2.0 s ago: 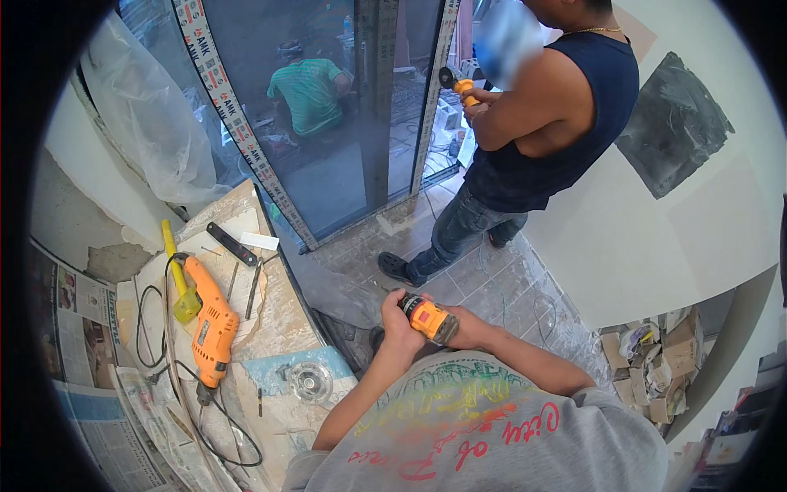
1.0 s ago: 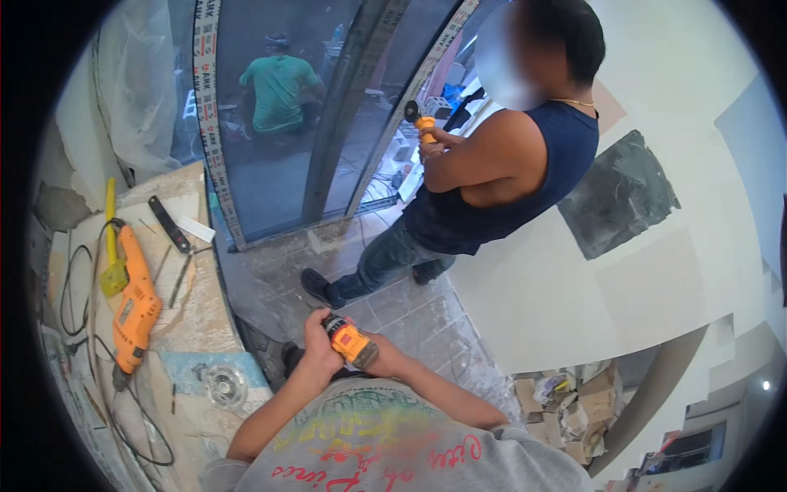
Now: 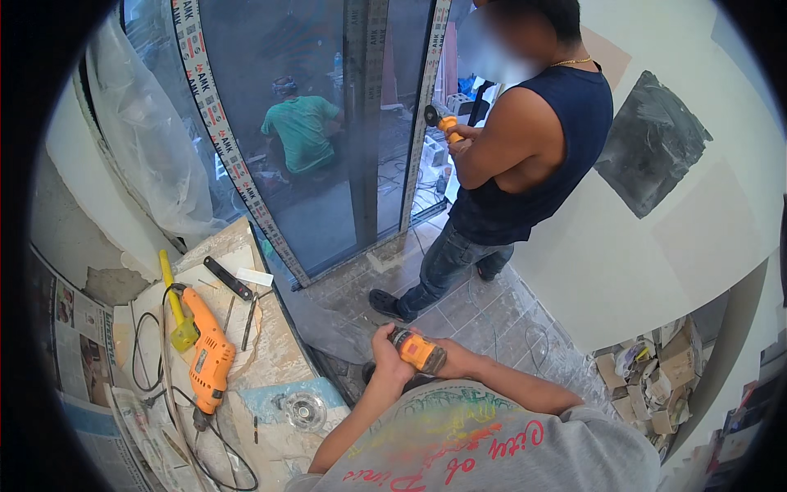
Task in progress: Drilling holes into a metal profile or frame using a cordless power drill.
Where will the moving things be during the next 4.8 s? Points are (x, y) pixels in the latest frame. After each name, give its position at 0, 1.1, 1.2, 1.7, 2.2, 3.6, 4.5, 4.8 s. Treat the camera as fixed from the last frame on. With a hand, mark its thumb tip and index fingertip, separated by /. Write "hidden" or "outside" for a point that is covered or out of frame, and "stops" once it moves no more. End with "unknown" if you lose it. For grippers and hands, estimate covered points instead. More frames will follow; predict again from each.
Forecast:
left hand: (392, 324)/(406, 328) (452, 310)/(462, 314) (467, 313)/(476, 317) (523, 316)/(528, 321) (406, 321)/(410, 322) (402, 326)/(399, 325) stops

